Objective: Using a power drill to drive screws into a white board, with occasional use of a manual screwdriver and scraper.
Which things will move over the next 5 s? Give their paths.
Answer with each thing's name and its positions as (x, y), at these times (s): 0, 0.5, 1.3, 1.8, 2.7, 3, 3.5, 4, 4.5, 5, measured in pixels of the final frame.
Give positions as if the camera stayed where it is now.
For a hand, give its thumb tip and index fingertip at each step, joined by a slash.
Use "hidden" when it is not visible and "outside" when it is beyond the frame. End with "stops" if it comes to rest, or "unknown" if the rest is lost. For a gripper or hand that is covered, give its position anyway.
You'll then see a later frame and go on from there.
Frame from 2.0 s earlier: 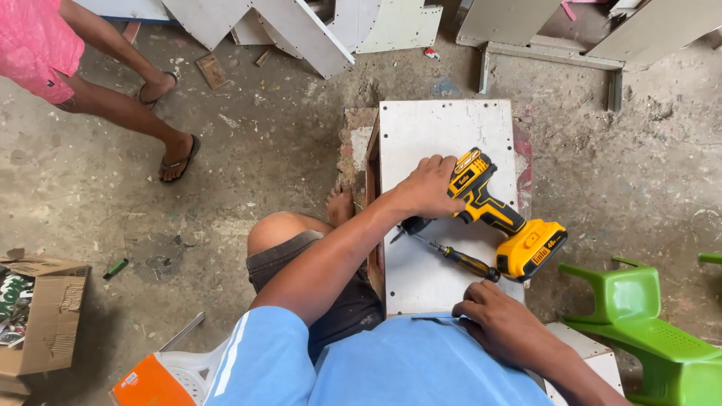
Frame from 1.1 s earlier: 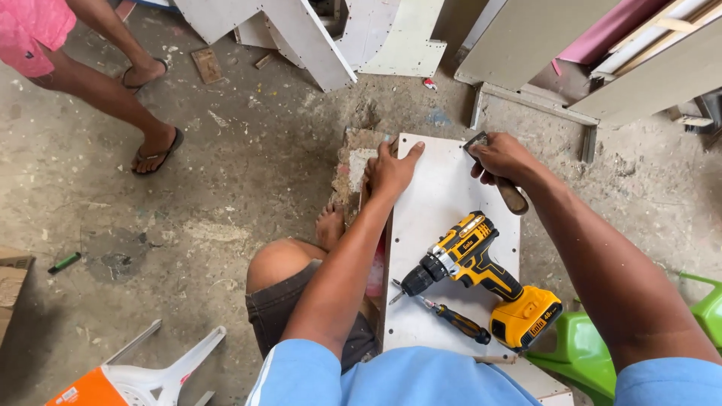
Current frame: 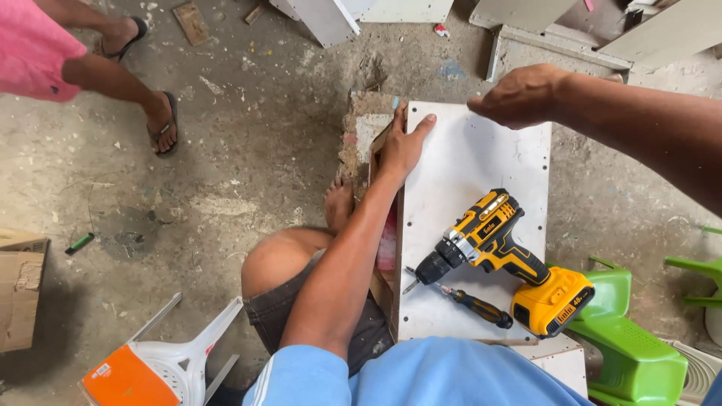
wooden-handled metal scraper: (510, 142) (503, 142) (552, 104) (551, 108) (546, 87) (530, 139) (514, 148) (516, 152) (494, 102) (503, 161)
right hand: (488, 108)/(490, 105) (487, 111)/(485, 120) (520, 118)/(505, 115) (514, 128)/(511, 126) (495, 108)/(501, 109) (493, 114)/(495, 127) (497, 116)/(495, 125) (496, 115)/(496, 124) (491, 110)/(492, 104) (487, 112)/(483, 123)

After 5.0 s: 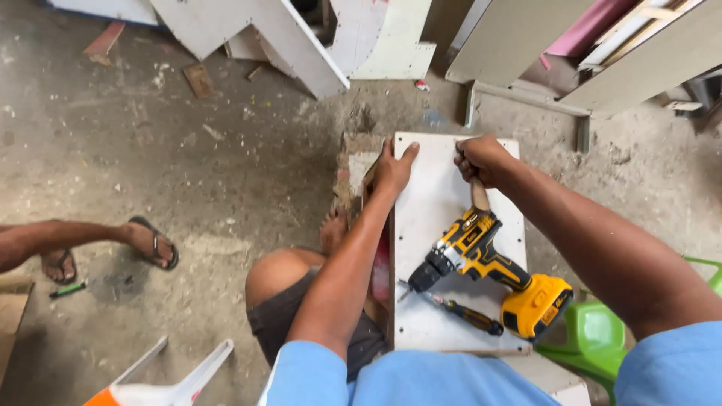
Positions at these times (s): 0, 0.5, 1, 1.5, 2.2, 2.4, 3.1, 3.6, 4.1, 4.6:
wooden-handled metal scraper: (475, 183) (482, 170) (534, 191) (494, 209) (498, 173) (483, 166) (483, 167) (482, 167) (492, 152) (489, 103)
left hand: (412, 141)/(386, 137) (413, 141)/(386, 137) (449, 141)/(411, 110) (439, 122)/(432, 121) (412, 133)/(372, 125) (411, 128)/(377, 142) (408, 132)/(385, 144) (408, 136)/(385, 145) stops
right hand: (457, 142)/(454, 151) (457, 139)/(456, 152) (503, 167)/(505, 168) (474, 192)/(484, 173) (479, 145)/(478, 159) (467, 144)/(466, 150) (466, 144)/(464, 153) (462, 143)/(462, 156) (461, 137)/(462, 146) (465, 134)/(455, 138)

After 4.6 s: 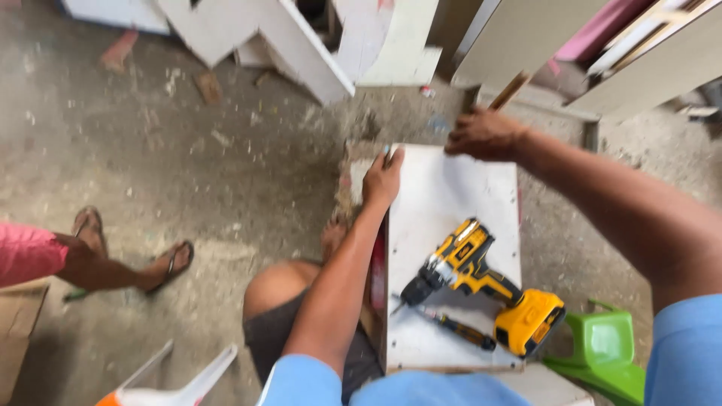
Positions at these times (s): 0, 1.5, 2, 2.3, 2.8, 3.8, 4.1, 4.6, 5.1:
yellow and black cordless drill: (473, 268) (555, 274) (629, 362) (594, 344) (572, 335) (557, 136) (556, 131) (560, 116) (552, 114)
wooden-handled metal scraper: (491, 111) (502, 215) stops
left hand: (403, 141)/(384, 149) (367, 211)/(369, 202) (446, 221)/(445, 216) (500, 228)/(505, 226) (491, 212)/(492, 214) (446, 130)/(449, 141) (481, 83)/(483, 89) (523, 55)/(512, 83) (513, 55)/(510, 75)
right hand: (466, 140)/(457, 144) (525, 305)/(527, 272) (600, 347)/(608, 333) (557, 341)/(571, 324) (557, 334)/(576, 292) (526, 154)/(532, 143) (534, 155)/(531, 143) (532, 138)/(534, 137) (530, 136)/(529, 135)

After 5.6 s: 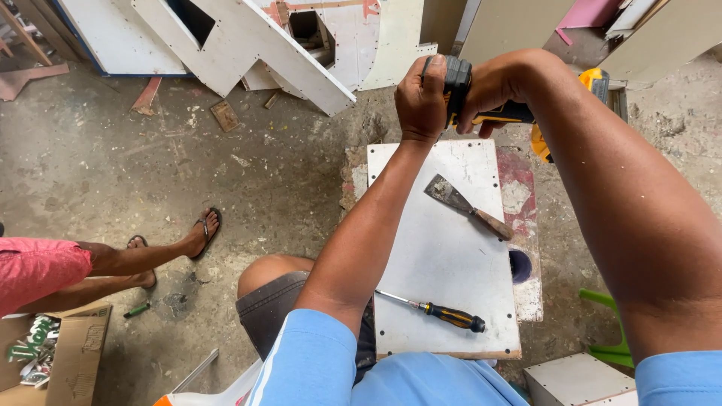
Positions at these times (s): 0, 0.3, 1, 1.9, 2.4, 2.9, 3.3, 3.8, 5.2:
yellow and black cordless drill: (491, 105) (488, 104) (488, 101) (486, 106) (563, 87) (561, 149) (493, 127) (491, 117) (552, 140)
left hand: (435, 58)/(444, 75) (435, 59)/(444, 74) (433, 56)/(444, 73) (432, 66)/(441, 74) (424, 118)/(414, 118) (408, 128)/(420, 137) (444, 75)/(477, 78) (441, 95)/(455, 90) (439, 148)/(425, 136)
right hand: (461, 131)/(465, 126) (469, 129)/(474, 128) (469, 127)/(474, 126) (467, 128)/(466, 127) (546, 119)/(542, 88) (528, 174)/(529, 156) (464, 149)/(468, 140) (472, 141)/(465, 132) (536, 169)/(532, 140)

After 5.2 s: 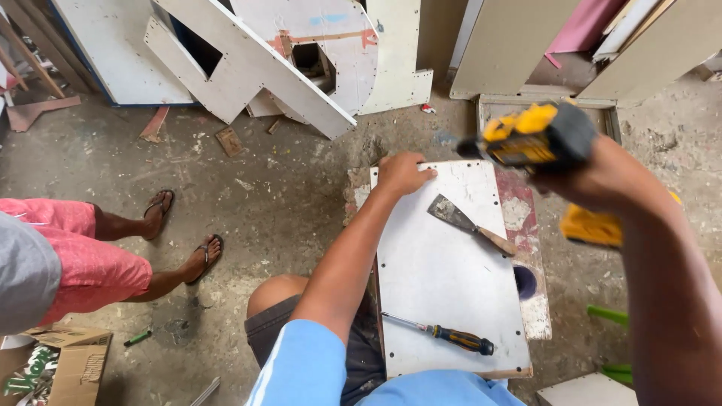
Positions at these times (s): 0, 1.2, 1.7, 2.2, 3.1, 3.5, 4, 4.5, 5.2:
yellow and black cordless drill: (547, 158) (462, 266) (469, 266) (482, 284) (489, 291) (514, 297) (508, 173) (416, 132) (406, 132)
black and yellow screwdriver: (443, 333) (443, 333) (443, 333) (443, 333) (397, 288) (431, 270) (424, 271) stops
left hand: (439, 168)/(426, 157) (378, 211)/(364, 209) (383, 168)/(376, 172) (383, 204)/(365, 192) (367, 241)/(367, 238) (413, 216)/(401, 213) (428, 156)/(450, 114) (392, 103)/(390, 105) (384, 114)/(377, 110)
right hand: (535, 185)/(528, 158) (459, 277)/(465, 255) (453, 279)/(466, 258) (469, 286)/(490, 283) (486, 257)/(500, 221) (535, 321)/(533, 292) (493, 193)/(508, 166) (399, 152)/(426, 130) (402, 153)/(414, 127)

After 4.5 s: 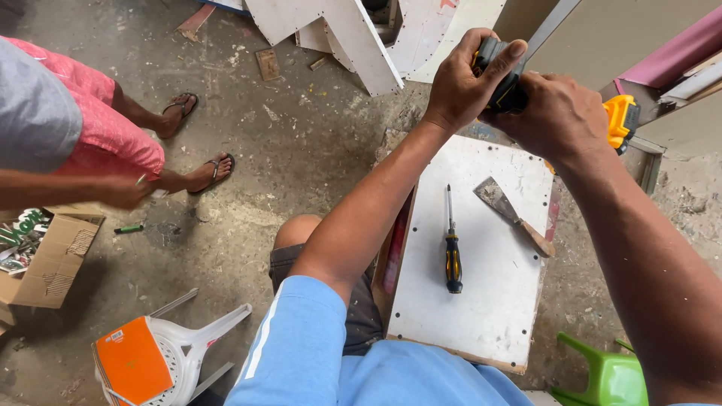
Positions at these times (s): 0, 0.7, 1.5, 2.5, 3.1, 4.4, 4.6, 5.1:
yellow and black cordless drill: (525, 92) (509, 90) (500, 108) (510, 107) (509, 108) stops
left hand: (517, 51)/(499, 57) (496, 62)/(481, 59) (486, 47)/(490, 57) (477, 44)/(483, 56) (476, 45)/(483, 56) (472, 48)/(481, 56) (475, 47)/(485, 55) (482, 46)/(489, 56)
right hand: (481, 114)/(516, 100) (481, 117)/(503, 94) (474, 113)/(497, 119) (479, 129)/(485, 133) (478, 131)/(481, 133) (476, 133)/(481, 137) (481, 136)/(486, 138) (485, 133)/(489, 134)

